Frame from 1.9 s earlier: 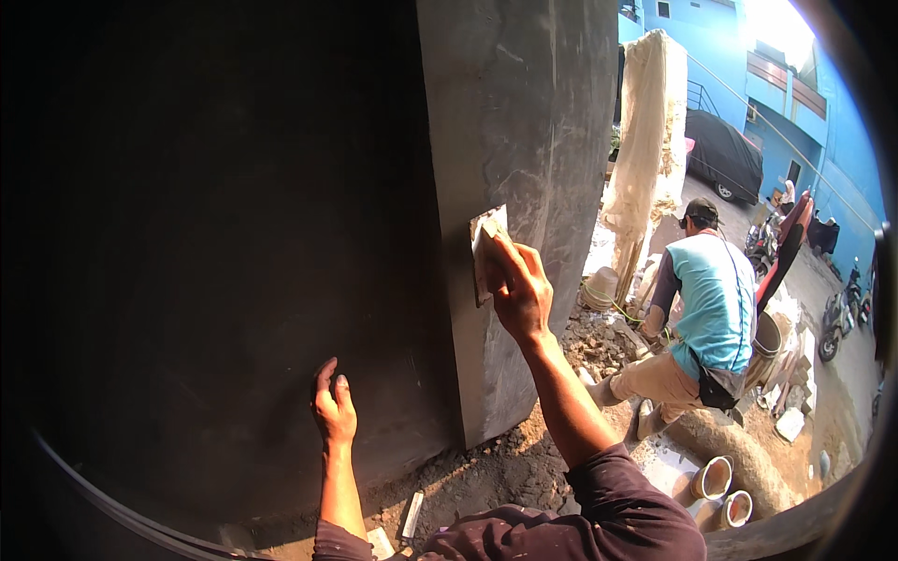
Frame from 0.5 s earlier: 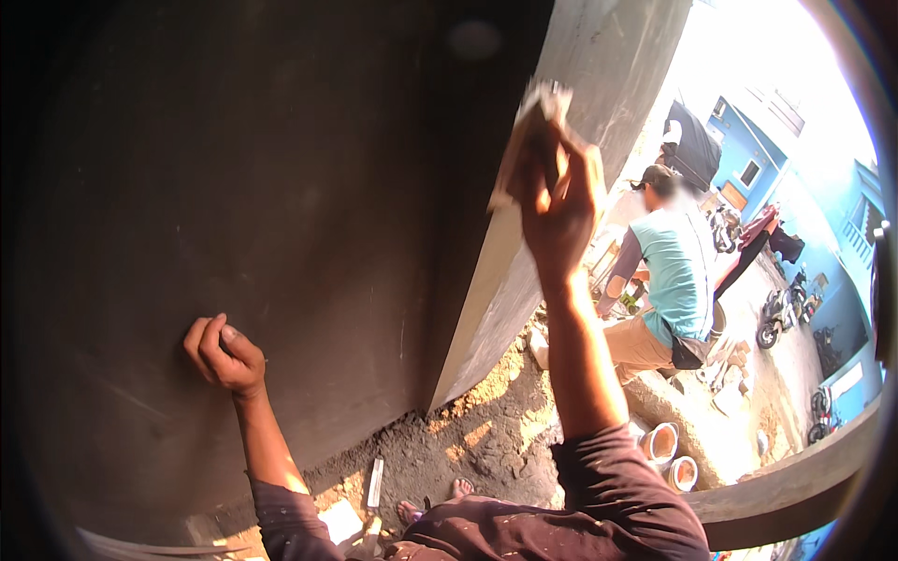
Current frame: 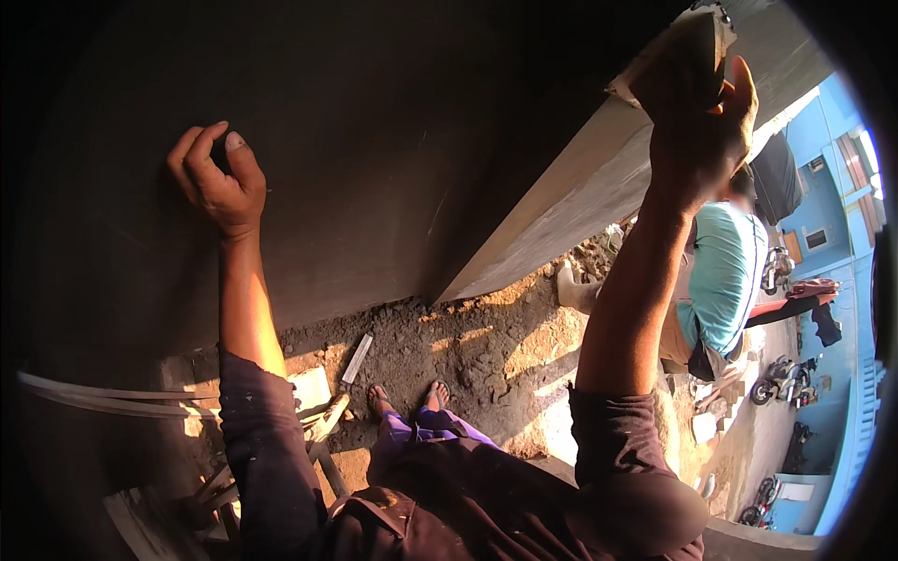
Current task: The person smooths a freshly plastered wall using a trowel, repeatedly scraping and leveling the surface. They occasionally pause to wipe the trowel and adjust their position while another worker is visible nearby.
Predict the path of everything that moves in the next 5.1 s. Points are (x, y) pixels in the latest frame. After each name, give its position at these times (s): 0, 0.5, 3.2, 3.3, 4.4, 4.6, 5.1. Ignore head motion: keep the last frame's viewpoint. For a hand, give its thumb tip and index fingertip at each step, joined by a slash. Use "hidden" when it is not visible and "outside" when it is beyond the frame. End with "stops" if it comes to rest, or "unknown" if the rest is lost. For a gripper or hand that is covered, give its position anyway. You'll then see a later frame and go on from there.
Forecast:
small wooden plastering float: (676, 63) (494, 268) (429, 351) (438, 368) hidden hidden (555, 68)
left hand: (231, 140)/(226, 126) (366, 397)/(359, 387) (408, 393)/(426, 387) (422, 397)/(446, 389) unknown
right hand: (648, 75)/(718, 73) (483, 273)/(500, 265) (460, 351)/(441, 333) (461, 369)/(435, 349) (546, 347)/(535, 353) (544, 384)/(533, 389) (503, 448)/(500, 447)

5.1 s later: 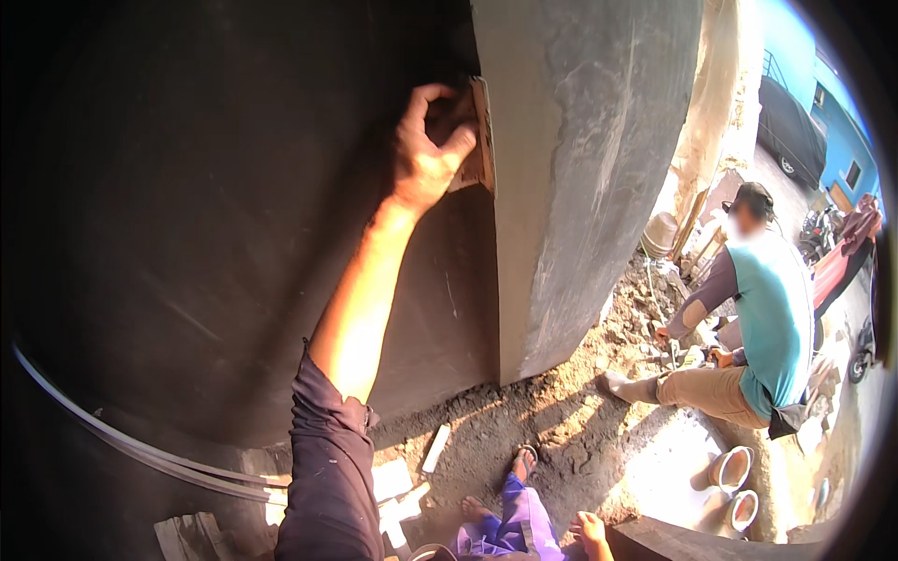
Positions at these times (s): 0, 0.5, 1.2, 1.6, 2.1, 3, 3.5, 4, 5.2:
small wooden plastering float: (473, 136) (493, 337) (504, 323) (494, 325) (505, 345) (501, 380) (496, 350) (512, 320) (481, 443)
left hand: (472, 124)/(453, 95) (492, 335)/(485, 320) (501, 327)/(497, 311) (489, 332)/(480, 317) (502, 345)/(498, 334) (501, 382)/(498, 371) (494, 346)/(490, 335) (505, 302)/(505, 287) (458, 449)/(473, 426)
right hand: (578, 514)/(577, 514) (568, 506)/(567, 508) (536, 528)/(537, 531) (519, 519)/(525, 522) (517, 456)/(520, 456) (531, 458)/(531, 462) (534, 442)/(537, 447) (534, 445)/(536, 449) (494, 444)/(480, 445)

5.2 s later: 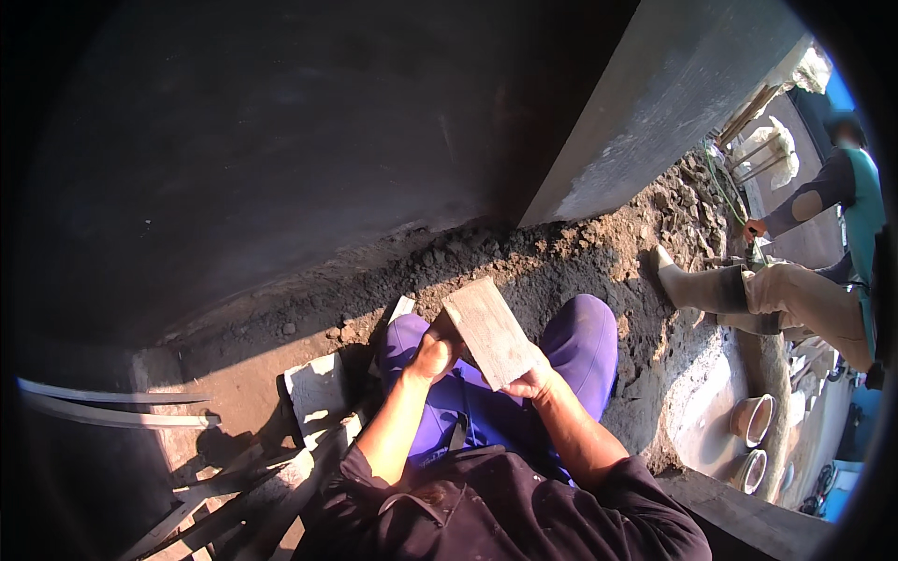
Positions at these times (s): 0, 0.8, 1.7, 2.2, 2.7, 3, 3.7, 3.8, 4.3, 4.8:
small wooden plastering float: (488, 332) (454, 267) hidden hidden hidden hidden hidden hidden hidden hidden
left hand: (443, 345)/(468, 295) (332, 333)/(329, 315) unknown
right hand: (512, 336)/(483, 337) (464, 250)/(432, 240) unknown

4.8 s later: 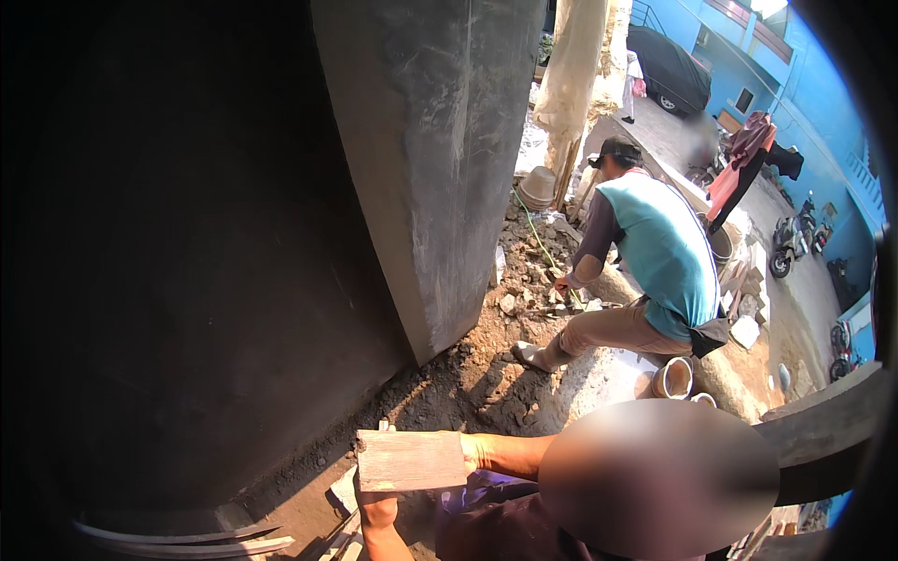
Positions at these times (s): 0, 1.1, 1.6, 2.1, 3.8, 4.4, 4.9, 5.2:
small wooden plastering float: (411, 460) (355, 360) (410, 377) (408, 362) (415, 356) (413, 340) (405, 357) (393, 305)
left hand: (396, 474)/(385, 448) (352, 370)/(338, 349) (406, 378)/(399, 361) (404, 354)/(401, 343) (416, 358)/(409, 347) (412, 340)/(404, 332) (403, 360)/(395, 349) (383, 297)/(373, 281)
right hand: (410, 436)/(384, 456) (459, 252)/(464, 235) (459, 241)/(465, 226) (454, 245)/(461, 230) (474, 222)/(480, 207) (467, 225)/(470, 211) (471, 226)/(475, 213) (460, 231)/(464, 219)

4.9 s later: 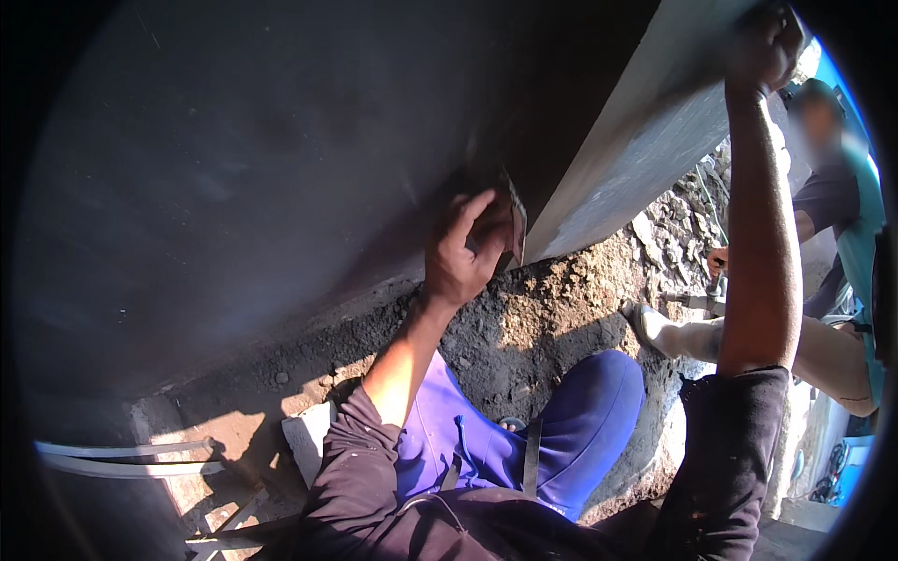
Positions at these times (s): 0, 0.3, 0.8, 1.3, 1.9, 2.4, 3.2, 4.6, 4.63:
small wooden plastering float: (508, 222) outside (535, 195) (477, 291) (505, 353) (570, 187) (533, 257) hidden hidden

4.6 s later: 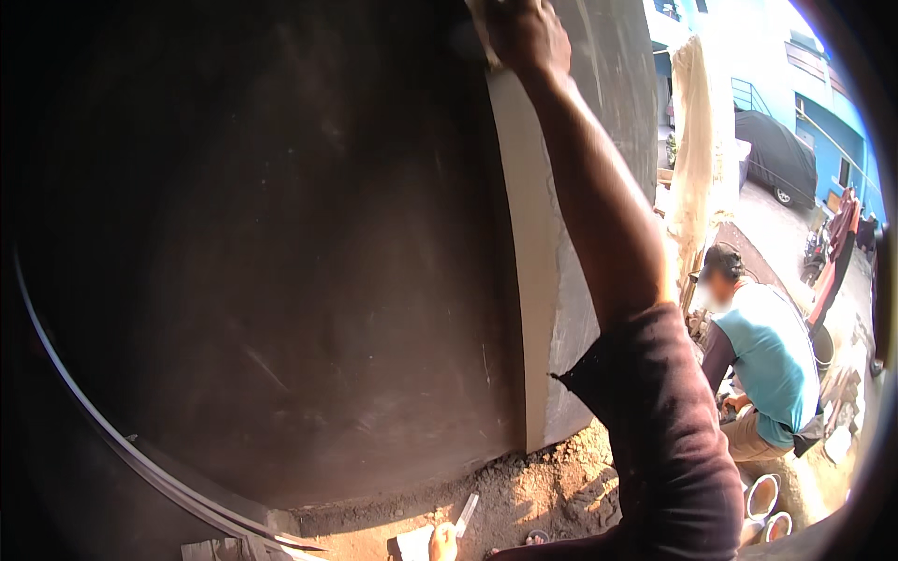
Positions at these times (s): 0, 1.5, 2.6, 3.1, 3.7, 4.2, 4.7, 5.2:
right hand: (492, 11)/(513, 10) (452, 554)/(452, 554) outside outside unknown

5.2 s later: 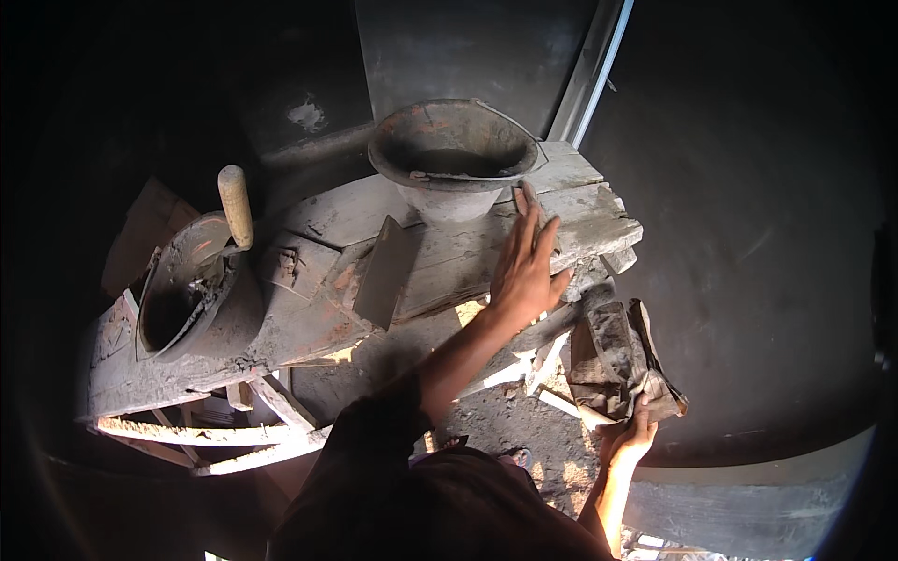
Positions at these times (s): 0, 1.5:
crumpled brown cement bag paper: (620, 362) (560, 204)
left hand: (560, 266)/(550, 221) (528, 373)/(519, 348)
right hand: (645, 398)/(644, 383) (541, 366)/(545, 337)

